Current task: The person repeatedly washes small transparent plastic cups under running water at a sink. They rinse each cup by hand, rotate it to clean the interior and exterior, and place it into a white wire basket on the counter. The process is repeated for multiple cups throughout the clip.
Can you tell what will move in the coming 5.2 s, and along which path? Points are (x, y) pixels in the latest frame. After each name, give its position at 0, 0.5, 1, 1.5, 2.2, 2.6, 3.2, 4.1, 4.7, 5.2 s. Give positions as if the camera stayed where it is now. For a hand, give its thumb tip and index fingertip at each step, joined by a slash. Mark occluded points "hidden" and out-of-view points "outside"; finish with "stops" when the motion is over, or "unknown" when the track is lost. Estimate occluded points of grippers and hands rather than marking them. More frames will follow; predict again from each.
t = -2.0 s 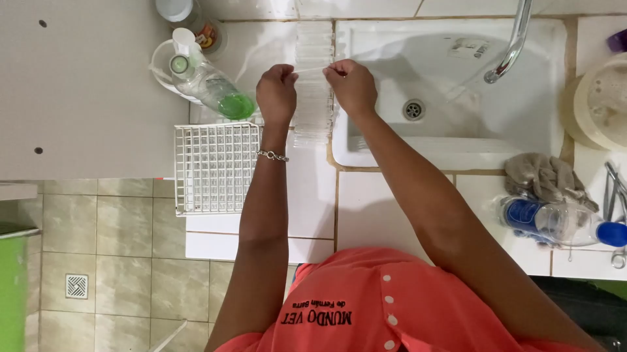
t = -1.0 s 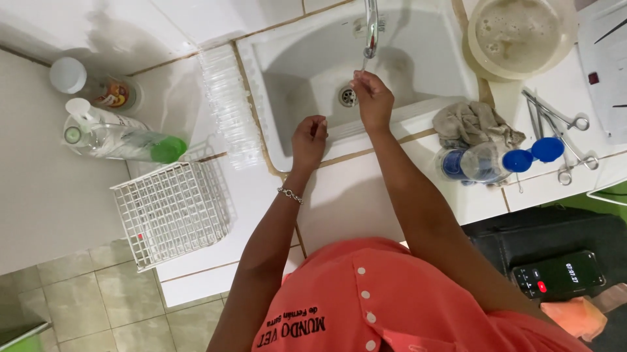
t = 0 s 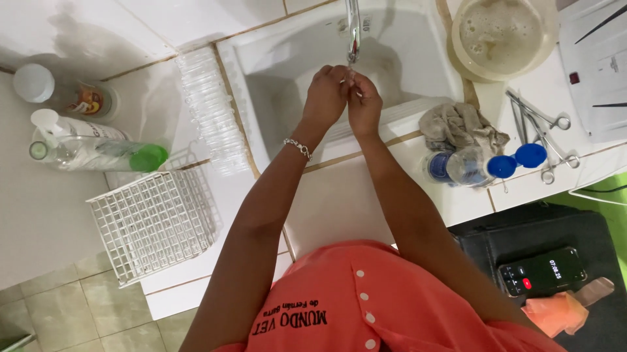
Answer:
small clear plastic tube: (348, 76) (342, 81) (345, 80) (349, 75) (347, 74) (348, 72) (337, 88) (348, 73) (345, 72) (332, 71)
left hand: (348, 80)/(347, 78) (332, 78)/(339, 76) (342, 82)/(343, 88) (334, 72)/(337, 77) (343, 77)/(350, 68) (344, 77)/(349, 69) (334, 92)/(340, 87) (346, 76)/(345, 66) (336, 70)/(332, 65) (326, 79)/(321, 57)

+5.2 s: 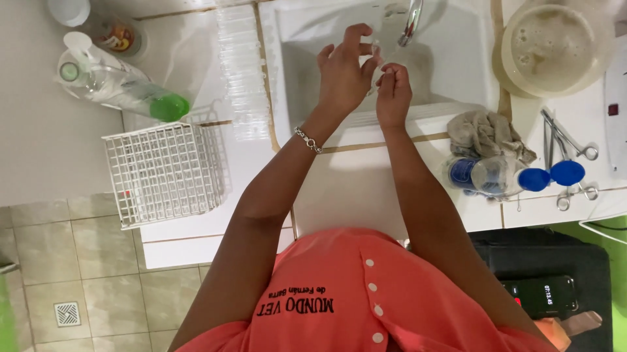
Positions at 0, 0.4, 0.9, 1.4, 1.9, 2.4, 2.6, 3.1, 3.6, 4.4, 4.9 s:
small clear plastic tube: (376, 53) (374, 45) (371, 50) (390, 61) (389, 60) (373, 57) (374, 60) (384, 78) (291, 103) (168, 135) (177, 129)
left hand: (368, 60)/(369, 36) (365, 58)/(366, 41) (364, 60)/(369, 47) (384, 61)/(389, 62) (380, 61)/(377, 60) (362, 78)/(372, 61) (343, 85)/(367, 64) (362, 89)/(378, 79) (326, 128)/(336, 112) (170, 138)/(164, 131) (180, 132)/(172, 121)
right hand: (391, 72)/(382, 70) (387, 74)/(378, 74) (384, 75)/(375, 75) (386, 76)/(381, 85) (389, 75)/(381, 88) (374, 83)/(377, 80) (365, 83)/(366, 80) (368, 81)/(365, 81) (375, 80)/(365, 83) stops

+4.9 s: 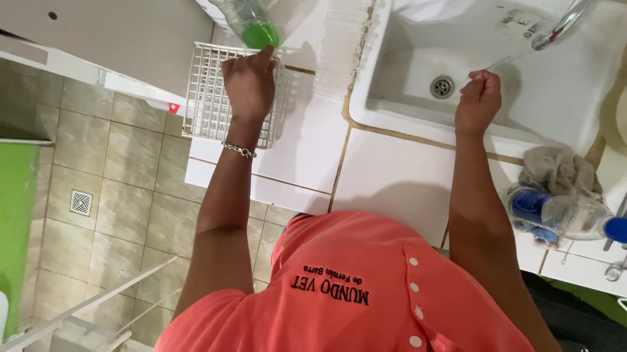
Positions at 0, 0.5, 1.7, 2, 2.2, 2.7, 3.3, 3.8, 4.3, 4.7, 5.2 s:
small clear plastic tube: hidden hidden (343, 28) (381, 32) (423, 75) (492, 108) (620, 81) outside (579, 34) (453, 78) (458, 94)
left hand: (273, 61)/(272, 47) (279, 61)/(270, 59) (323, 26)/(324, 20) (358, 37)/(366, 33) (415, 82)/(418, 75) (487, 113)/(491, 106) (605, 89)/(620, 81) outside (563, 45)/(580, 28) (444, 87)/(452, 94) (452, 95)/(460, 97)
right hand: (482, 78)/(471, 77) (481, 78)/(472, 77) (363, 30)/(361, 27) (394, 35)/(402, 30) (434, 72)/(436, 70) (555, 161)/(554, 136) outside outside outside (467, 76)/(459, 71) (475, 90)/(473, 83)

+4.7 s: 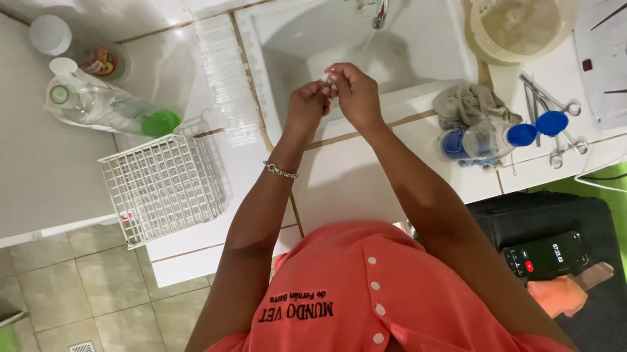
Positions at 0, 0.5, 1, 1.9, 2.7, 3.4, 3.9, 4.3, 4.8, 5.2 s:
small clear plastic tube: (327, 81) (341, 89) (346, 87) (350, 86) (367, 52) (367, 48) (373, 45) (372, 50) (351, 66) (350, 65)
left hand: (327, 90)/(335, 93) (338, 92)/(347, 90) (336, 92)/(344, 90) (342, 95)/(350, 92) (367, 47)/(371, 42) (344, 77)/(339, 61) (319, 108)/(315, 107) (318, 110)/(316, 114) (315, 106)/(313, 106) (316, 108)/(314, 109)
right hand: (335, 74)/(327, 74) (351, 81)/(346, 76) (357, 75)/(358, 75) (360, 72)/(358, 72) (374, 51)/(367, 42) (355, 49)/(361, 51) (365, 46)/(365, 39) (376, 42)/(382, 43) (359, 67)/(353, 63) (357, 68)/(351, 65)

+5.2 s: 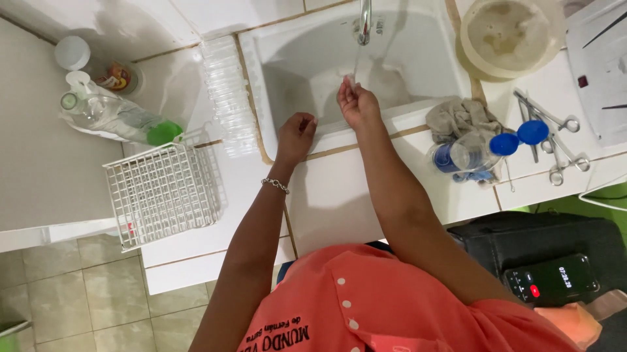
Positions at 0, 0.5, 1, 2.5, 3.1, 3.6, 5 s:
small clear plastic tube: (350, 82) (352, 74) (358, 65) (349, 81) (348, 69) (360, 69) (356, 70)
left hand: (314, 120)/(313, 121) (316, 117)/(316, 120) (354, 80)/(358, 63) (342, 85)/(344, 80) (346, 70)/(347, 62) (357, 66)/(366, 56) (346, 71)/(344, 62)
right hand: (357, 85)/(351, 82) (362, 72)/(364, 73) (373, 71)/(375, 59) (356, 76)/(358, 73) (347, 84)/(347, 75) (359, 90)/(353, 81) (354, 77)/(350, 75)

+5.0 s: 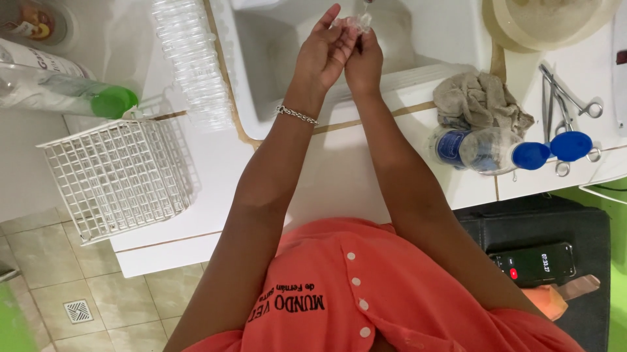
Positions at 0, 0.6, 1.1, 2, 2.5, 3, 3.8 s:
small clear plastic tube: (353, 22) (337, 24) (344, 25) (347, 16) (317, 20) (235, 70) (103, 152)
left hand: (340, 23)/(338, 9) (329, 11)/(334, 6) (338, 18)/(341, 11) (338, 18)/(338, 7) (312, 30)/(318, 8) (322, 85)/(329, 79) (112, 145)/(105, 156)
right hand: (349, 33)/(345, 29) (354, 50)/(344, 35) (351, 49)/(344, 35) (346, 39)/(346, 43) (345, 54)/(338, 38) (332, 47)/(334, 52) (341, 66)/(328, 53)

